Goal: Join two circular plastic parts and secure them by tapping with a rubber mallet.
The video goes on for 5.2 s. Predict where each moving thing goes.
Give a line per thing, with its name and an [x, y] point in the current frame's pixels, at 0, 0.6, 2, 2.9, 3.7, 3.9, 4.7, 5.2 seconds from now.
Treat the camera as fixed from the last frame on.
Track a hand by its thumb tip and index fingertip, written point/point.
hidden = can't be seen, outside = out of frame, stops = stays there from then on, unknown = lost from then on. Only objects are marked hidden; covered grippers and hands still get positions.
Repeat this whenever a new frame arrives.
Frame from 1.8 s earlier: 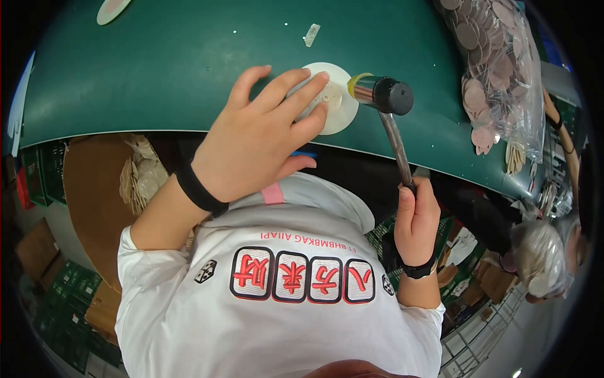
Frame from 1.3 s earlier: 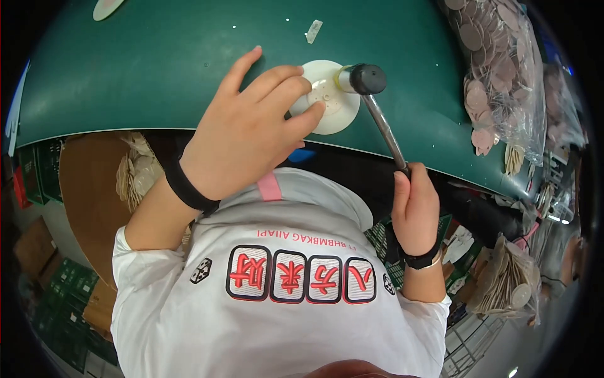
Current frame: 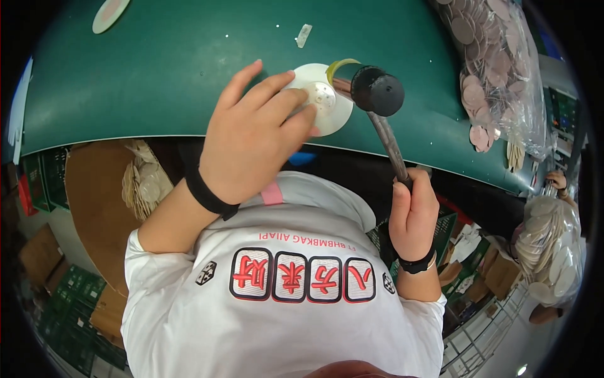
rubber mallet with yellow and black head: [383, 130] [396, 148] [456, 250] [506, 233] [479, 159] [472, 162] [475, 168] [475, 177]
cream disc with pink centre: [319, 99] [343, 99] stops
clear bag of cream discs: [549, 248] [549, 248] [516, 243] hidden hidden hidden hidden [49, 51]
left hand: [303, 136]/[304, 112] [318, 130]/[346, 91] [540, 251]/[540, 245] unknown
right hand: [392, 182]/[399, 178] [403, 186]/[407, 187] [463, 245]/[471, 230] [458, 241]/[518, 24] [443, 158]/[437, 110] [430, 166]/[425, 125] [439, 172]/[437, 145] [439, 183]/[438, 161]

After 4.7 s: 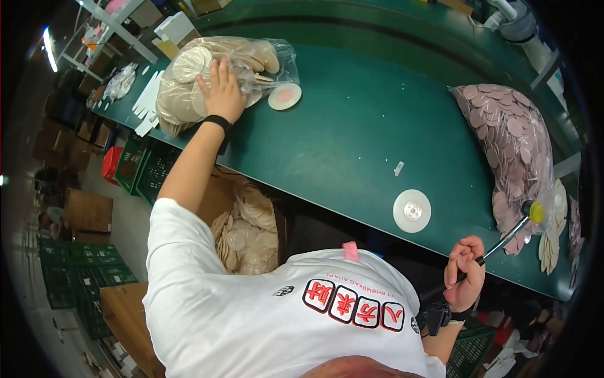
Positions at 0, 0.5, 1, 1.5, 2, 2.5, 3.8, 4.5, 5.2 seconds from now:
rubber mallet with yellow and black head: [490, 252] [493, 262] [486, 274] [479, 270] [452, 248] [438, 243] [437, 243] [441, 235] [430, 235]
cream disc with pink centre: [412, 211] [412, 211] [412, 211] [412, 211] [410, 210] [410, 207] [411, 209] [401, 206] [399, 206]
cream disc with pink centre: [285, 96] [285, 96] [285, 94] [397, 121] [400, 126] stops
clear bag of cream discs: [215, 80] [220, 95] stops
left hand: [233, 90]/[228, 71] [292, 117]/[280, 96] [287, 109]/[283, 94] [388, 136]/[395, 122] [385, 255]/[404, 226] [379, 249]/[404, 223] [386, 233]/[408, 222] [375, 232]/[395, 218] [369, 236]/[396, 215]
right hand: [465, 258]/[464, 240] [466, 269]/[467, 253] [465, 277]/[465, 263] [458, 273]/[457, 266] [444, 278]/[452, 263] [436, 280]/[442, 267] [438, 280]/[445, 265] [433, 275]/[440, 260] [430, 270]/[437, 256]

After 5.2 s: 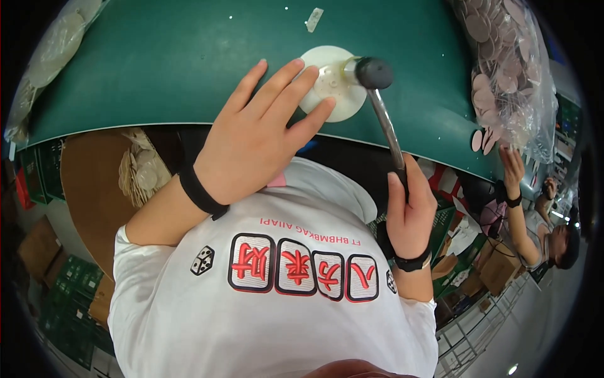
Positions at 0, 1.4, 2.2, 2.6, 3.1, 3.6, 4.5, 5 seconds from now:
rubber mallet with yellow and black head: [386, 123] [419, 135] [389, 128] [361, 120] [442, 133] [414, 121] [394, 125] [388, 123]
cream disc with pink centre: [330, 83] [332, 92] [332, 89] [330, 90] [323, 91] [307, 90] [263, 88] [284, 57]
left hand: [289, 137]/[330, 101] [288, 142]/[313, 118] [283, 150]/[311, 120] [282, 148]/[308, 121] [288, 142]/[309, 125] [301, 131]/[324, 91] [283, 131]/[297, 104] [263, 58]/[242, 8]
right hand: [393, 176]/[400, 155] [397, 187]/[406, 164] [386, 184]/[395, 160] [384, 178]/[391, 154] [402, 187]/[412, 163] [399, 177]/[405, 153] [389, 175]/[395, 156] [384, 173]/[390, 151]

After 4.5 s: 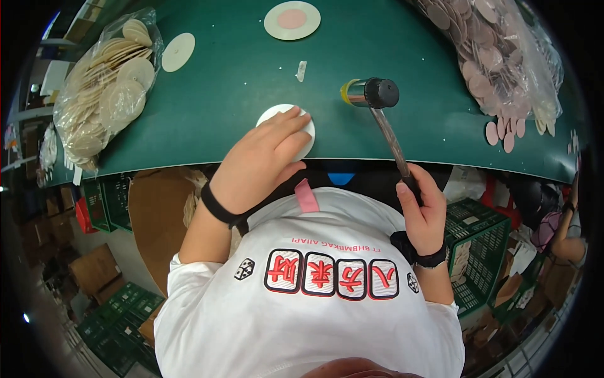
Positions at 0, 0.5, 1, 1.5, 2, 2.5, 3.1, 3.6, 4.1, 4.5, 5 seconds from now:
rubber mallet with yellow and black head: [390, 137] [389, 137] [386, 136] [385, 137] [410, 129] [404, 94] [403, 99] stops
cream disc with pink centre: [286, 131] [288, 105] [294, 111] [293, 116] [291, 120] [296, 128] [334, 146] [347, 162] [217, 91] [272, 24] [283, 20]
left hand: [299, 161]/[301, 138] [264, 111]/[245, 78] [274, 124]/[261, 81] [266, 126]/[265, 86] [290, 142]/[265, 85] [294, 149]/[270, 88] [321, 165]/[314, 105] [330, 171]/[329, 127] [207, 87]/[206, 72] [260, 16]/[257, 11] [294, 43]/[280, 5]
right hand: [400, 185]/[403, 166] [398, 185]/[401, 163] [397, 185]/[400, 163] [397, 184]/[401, 163] [430, 171]/[439, 151] [432, 133]/[438, 110] [368, 180]/[366, 150] [361, 181]/[359, 168] [389, 185]/[383, 168] [386, 185]/[380, 169] [384, 187]/[380, 171]

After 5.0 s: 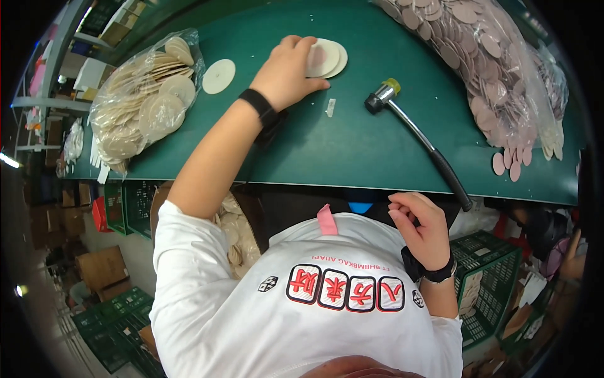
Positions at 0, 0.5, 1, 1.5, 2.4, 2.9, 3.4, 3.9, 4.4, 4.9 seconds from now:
cream disc with pink centre: [316, 58] [306, 34] stops
cream disc with perforated centre: [219, 77] [231, 70] [223, 72] [235, 89] [358, 173] [361, 182] [365, 185] [366, 193] [368, 202] [367, 211]
small pink disc with pins: hidden hidden [500, 165] [498, 160] [383, 199] [363, 197] [363, 194] [363, 202] hidden hidden
left hand: [325, 80]/[314, 43] [252, 76]/[237, 57] [223, 78]/[223, 59] [204, 89]/[206, 62] [341, 182]/[342, 138] [349, 198]/[352, 170] [354, 196]/[351, 181] [349, 201]/[341, 188] [350, 211]/[342, 197] [351, 218]/[345, 206]
right hand: [398, 214]/[395, 199] [418, 216]/[416, 202] [489, 200]/[496, 189] [496, 171]/[502, 159] [390, 207]/[393, 190] [373, 199]/[380, 191] [371, 201]/[384, 197] [374, 206]/[386, 206] [377, 214]/[390, 215] [379, 220]/[390, 220]

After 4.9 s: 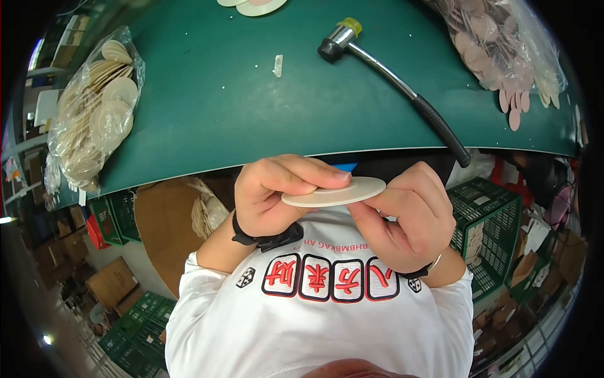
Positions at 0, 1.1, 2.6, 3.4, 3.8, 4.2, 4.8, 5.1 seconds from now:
rubber mallet with yellow and black head: [394, 80] [394, 80] [394, 80] [394, 80] [389, 79] [399, 104] [371, 126] [359, 125]
cream disc with perforated centre: [334, 192] [324, 155] [343, 119] [289, 109] [292, 116] [295, 114] stops
small pink disc with pins: hidden [324, 165] [343, 125] hidden hidden hidden hidden hidden
left hand: [319, 199]/[307, 186] [310, 157]/[298, 150] [336, 136]/[325, 105] [275, 135]/[286, 110] [285, 151]/[294, 121] [295, 164]/[298, 124] [299, 157]/[299, 124] [300, 160]/[300, 124]
right hand: [356, 194]/[369, 195] [339, 170]/[348, 166] [353, 131]/[356, 116] [435, 129]/[444, 101] [435, 129]/[437, 106] [417, 158]/[414, 144] [401, 190]/[402, 171] [396, 190]/[398, 170]

